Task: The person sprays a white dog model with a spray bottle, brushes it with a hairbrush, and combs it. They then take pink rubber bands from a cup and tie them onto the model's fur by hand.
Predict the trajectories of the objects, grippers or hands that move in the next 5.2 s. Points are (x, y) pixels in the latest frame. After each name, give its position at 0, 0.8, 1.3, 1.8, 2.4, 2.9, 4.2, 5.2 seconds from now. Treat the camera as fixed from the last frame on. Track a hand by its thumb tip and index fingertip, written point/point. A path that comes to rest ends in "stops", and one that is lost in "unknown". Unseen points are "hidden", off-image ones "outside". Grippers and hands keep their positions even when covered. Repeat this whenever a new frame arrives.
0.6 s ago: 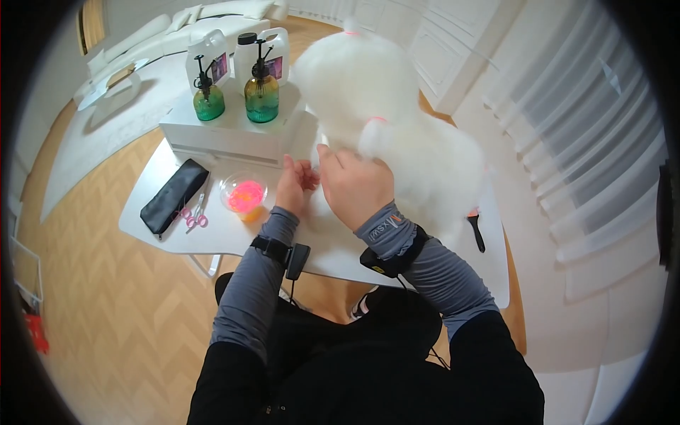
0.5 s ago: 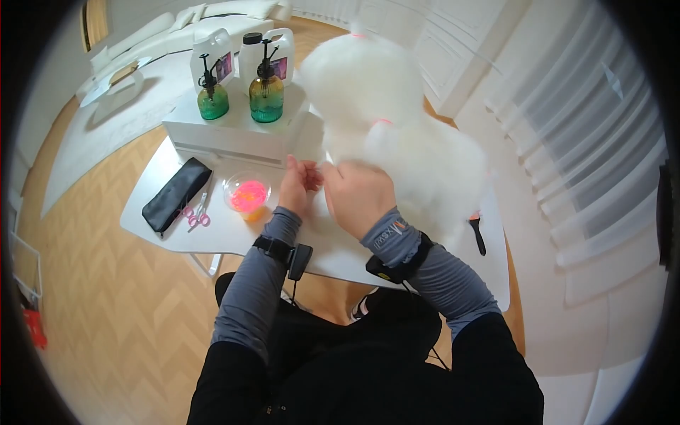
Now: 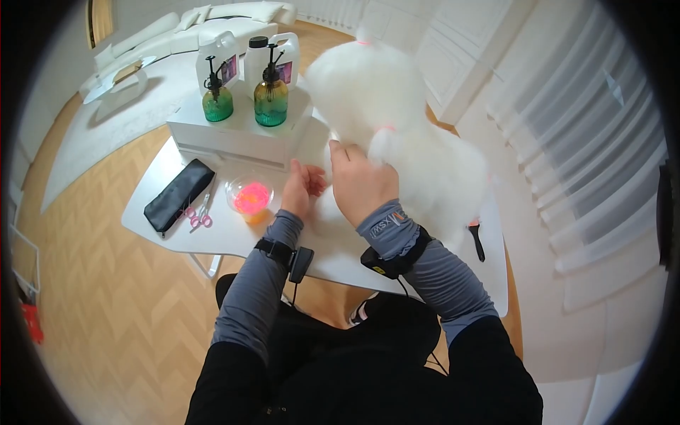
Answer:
white grooming comb: (335, 136) (379, 129) (415, 125) (427, 136) (397, 87) (372, 90) (417, 75) (433, 110)
left hand: (293, 159)/(322, 173) (295, 160)/(323, 174) (295, 160)/(323, 174) (297, 161)/(323, 175) (297, 161)/(323, 174) (303, 162)/(327, 176) (304, 163)/(325, 177) (308, 167)/(323, 179)
right hand: (339, 169)/(334, 150) (391, 170)/(390, 159) (427, 146)/(421, 129) (425, 154)/(425, 137) (417, 102)/(412, 79) (386, 103)/(378, 96) (413, 81)/(414, 67) (428, 112)/(426, 100)

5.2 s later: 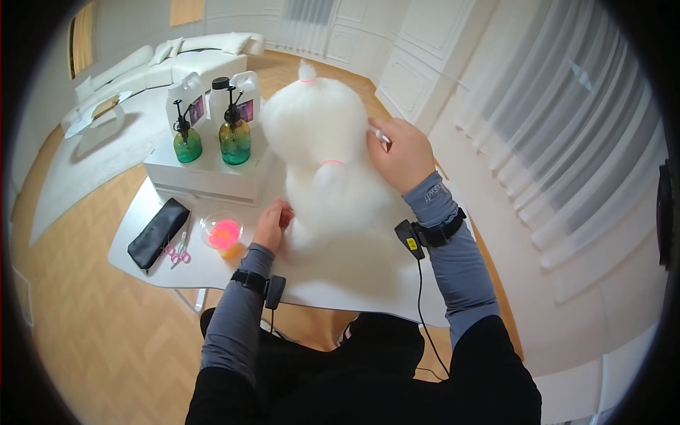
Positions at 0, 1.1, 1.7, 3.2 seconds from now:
white grooming comb: (378, 134) (427, 168) (394, 153) (443, 252)
left hand: (274, 199)/(290, 210) (281, 208)/(289, 211) (282, 209)/(291, 213) (301, 231)/(297, 220)
right hand: (373, 137)/(371, 125) (427, 174)/(426, 169) (400, 155)/(395, 147) (439, 262)/(436, 247)

